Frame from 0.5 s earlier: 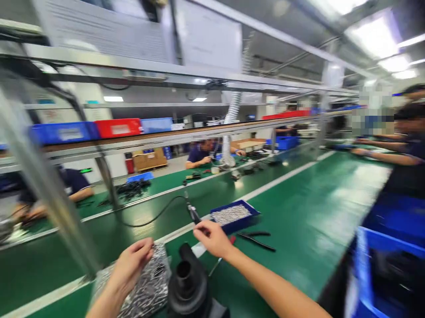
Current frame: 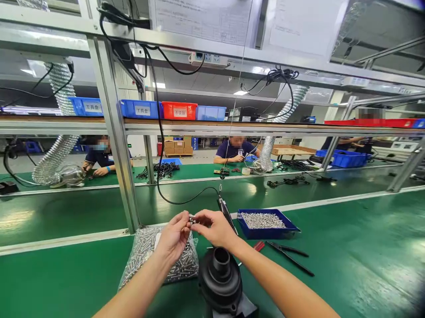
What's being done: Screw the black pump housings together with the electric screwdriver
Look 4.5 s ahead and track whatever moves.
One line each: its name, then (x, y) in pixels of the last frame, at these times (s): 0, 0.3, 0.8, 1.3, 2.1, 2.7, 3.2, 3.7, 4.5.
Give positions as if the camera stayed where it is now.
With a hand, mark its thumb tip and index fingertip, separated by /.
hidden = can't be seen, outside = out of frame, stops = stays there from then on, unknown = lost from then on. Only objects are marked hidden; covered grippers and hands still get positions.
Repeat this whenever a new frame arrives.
small silver screw: (193, 221) (215, 238) (237, 301) (235, 308) stops
small silver screw: hidden (198, 231) (202, 286) stops
left hand: (187, 218)/(187, 215) (198, 228)/(193, 229) (203, 286)/(201, 275) (207, 294)/(200, 282) (185, 234)/(180, 231) unknown
right hand: (188, 228)/(191, 224) (219, 242)/(218, 244) (234, 314)/outside (234, 249)/(243, 265) (184, 256)/(183, 256) unknown

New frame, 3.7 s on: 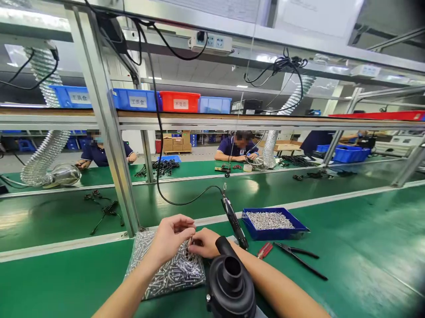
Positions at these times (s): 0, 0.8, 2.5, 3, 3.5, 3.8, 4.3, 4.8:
black electric screwdriver: (234, 221) (234, 221) hidden hidden (270, 219) (278, 248) (261, 258) (256, 260)
black pump housing: (230, 284) (230, 284) hidden hidden (229, 291) (228, 290) (223, 290) (221, 294)
right hand: (190, 251)/(190, 250) (217, 254)/(215, 254) unknown

